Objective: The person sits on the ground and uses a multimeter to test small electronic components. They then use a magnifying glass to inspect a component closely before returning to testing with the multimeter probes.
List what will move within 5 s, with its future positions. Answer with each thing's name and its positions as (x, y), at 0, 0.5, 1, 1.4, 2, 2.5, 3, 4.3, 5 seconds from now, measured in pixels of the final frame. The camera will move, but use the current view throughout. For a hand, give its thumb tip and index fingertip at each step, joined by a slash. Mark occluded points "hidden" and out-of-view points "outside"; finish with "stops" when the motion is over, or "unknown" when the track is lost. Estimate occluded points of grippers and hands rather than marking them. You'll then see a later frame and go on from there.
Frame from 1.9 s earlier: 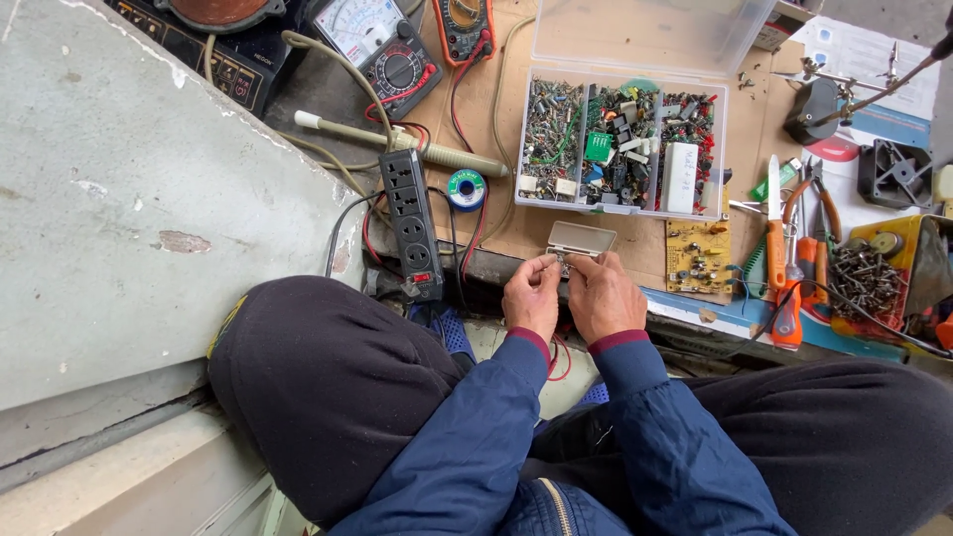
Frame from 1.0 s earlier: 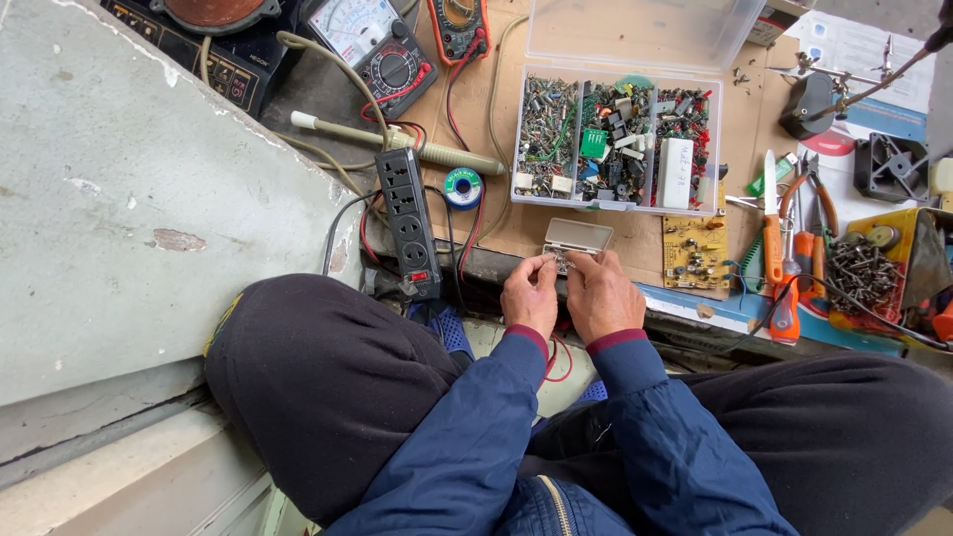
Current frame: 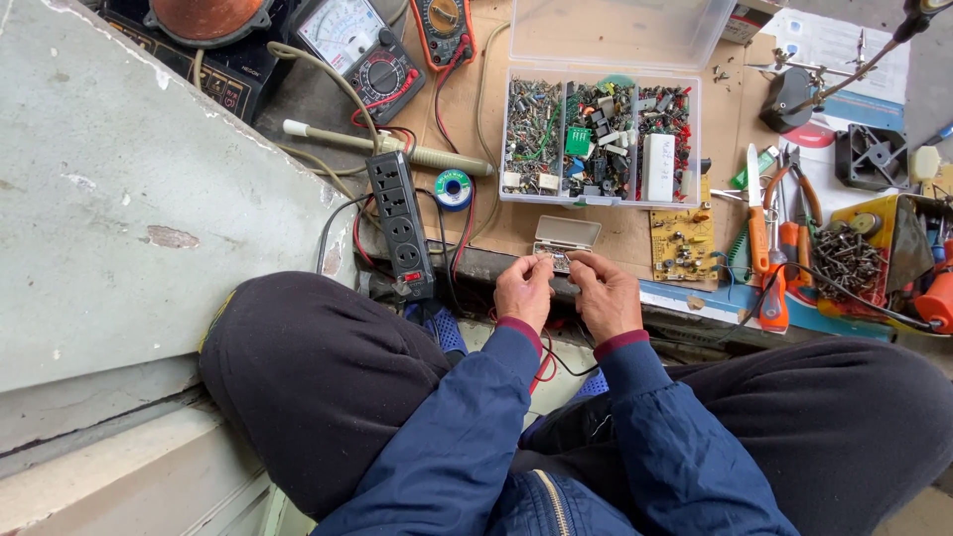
left hand: (553, 262)/(552, 261) (553, 262)/(554, 262) (547, 271)/(547, 281) (541, 280)/(540, 281) (540, 285)/(540, 285) stops
right hand: (576, 266)/(569, 254) (579, 268)/(568, 257) (579, 280)/(573, 274) (574, 285)/(566, 278) stops

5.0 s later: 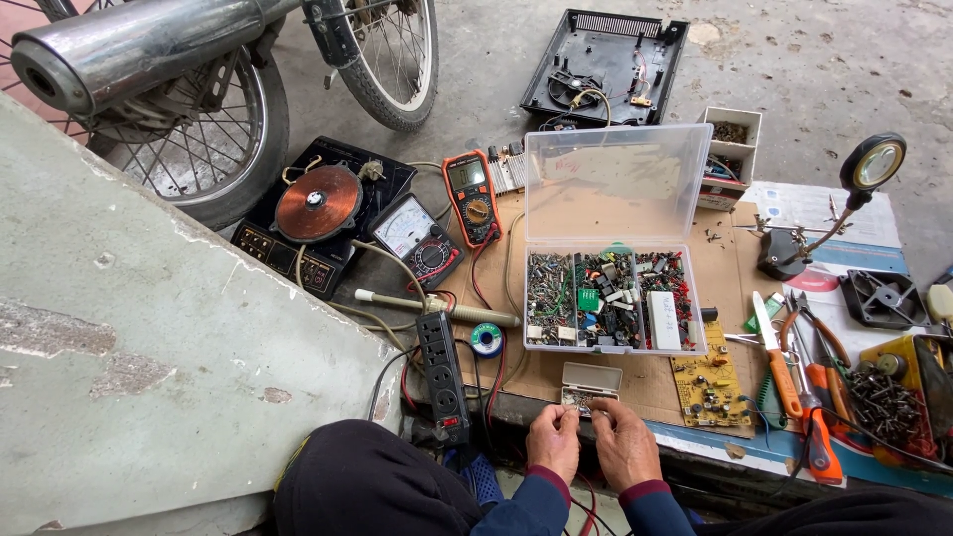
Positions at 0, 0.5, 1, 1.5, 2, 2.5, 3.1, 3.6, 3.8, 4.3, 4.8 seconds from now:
left hand: (573, 415)/(574, 416) (572, 413)/(574, 416) (570, 412)/(573, 415) (570, 399)/(574, 412) (569, 395)/(572, 398) (569, 404)/(572, 408) (569, 411)/(572, 410) (540, 389)/(544, 387) (541, 387)/(539, 390) (553, 388)/(549, 392) (564, 391)/(555, 391)
right hand: (600, 416)/(591, 411) (601, 414)/(593, 409) (597, 416)/(589, 409) (598, 408)/(590, 399) (593, 402)/(585, 392) (600, 410)/(593, 403) (600, 415)/(592, 408) (603, 397)/(593, 391) (600, 393)/(590, 388) (600, 389)/(591, 383) (608, 390)/(613, 393)

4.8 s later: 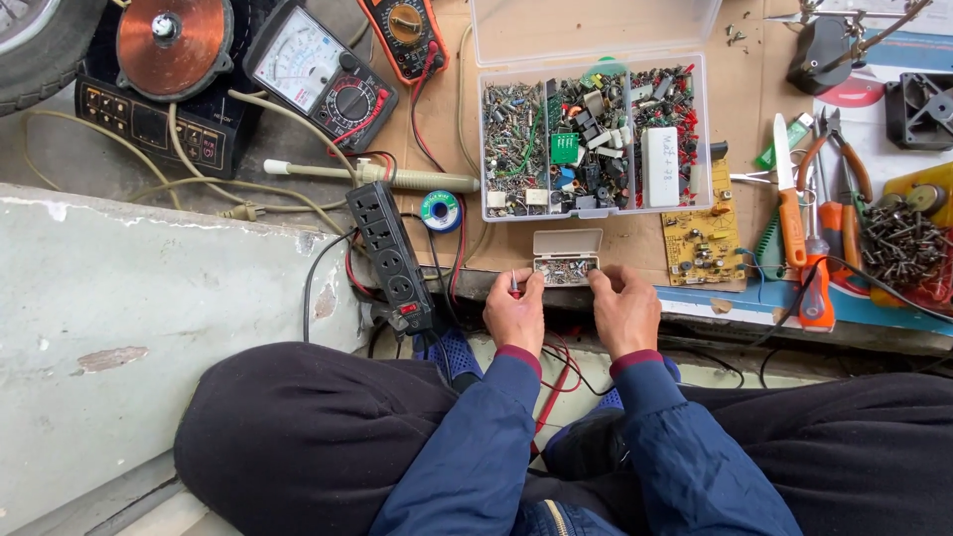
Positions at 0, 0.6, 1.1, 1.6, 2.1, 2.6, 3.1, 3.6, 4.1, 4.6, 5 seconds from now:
left hand: (542, 277)/(533, 275) (542, 275)/(534, 276) (561, 268)/(545, 270) (560, 270)/(546, 272) (555, 275)/(546, 273) (553, 278)/(546, 270) (544, 280)/(537, 264) (549, 282)/(547, 261) (548, 284)/(544, 263) (547, 284)/(540, 264) (545, 279)/(536, 263)
right hand: (594, 274)/(599, 274) (598, 276)/(603, 279) (597, 277)/(601, 277) (597, 279)/(600, 280) (597, 279)/(600, 279) (595, 280)/(599, 281) (600, 284)/(595, 268) (567, 296)/(563, 268) stops

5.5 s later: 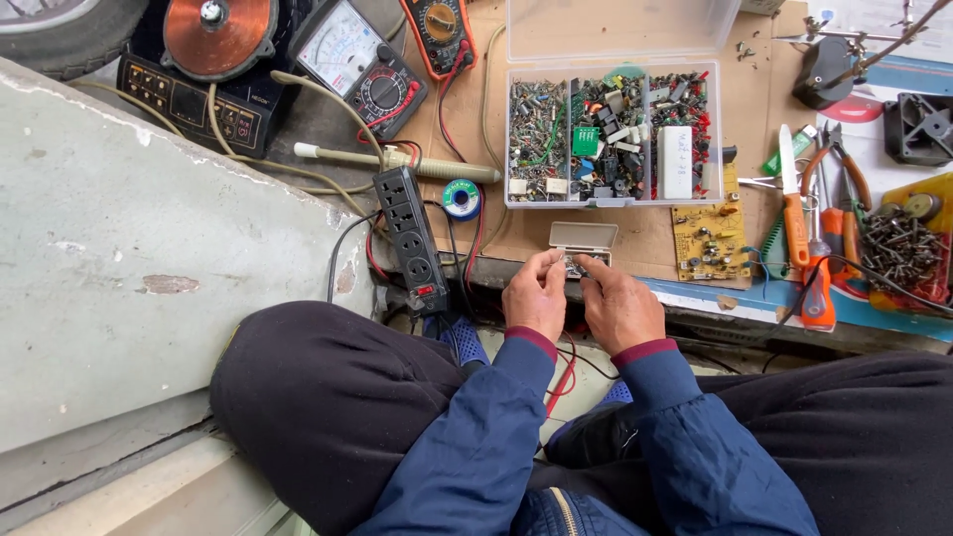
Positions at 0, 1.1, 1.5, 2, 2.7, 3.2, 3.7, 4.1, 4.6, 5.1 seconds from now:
left hand: (563, 268)/(560, 255) (567, 270)/(567, 263) (555, 268)/(553, 265) (554, 267)/(553, 265) (555, 266)/(554, 264) (557, 266)/(555, 266) (556, 266)/(556, 265) (556, 264)/(556, 263) (556, 262)/(557, 260) (556, 276)/(558, 274)

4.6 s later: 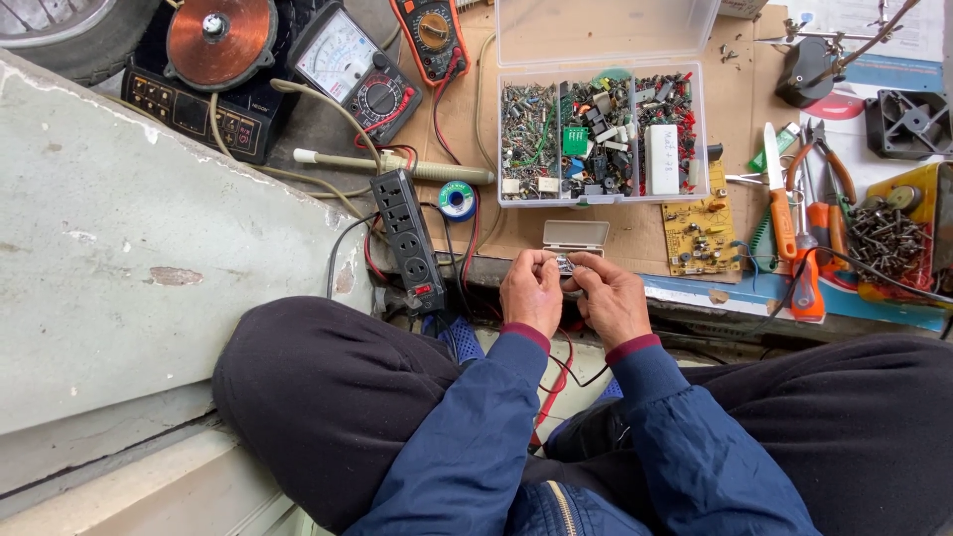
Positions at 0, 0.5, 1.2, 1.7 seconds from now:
right hand: (581, 272)/(572, 257) (585, 285)/(574, 270) (586, 289)/(575, 279) (586, 281)/(579, 268)

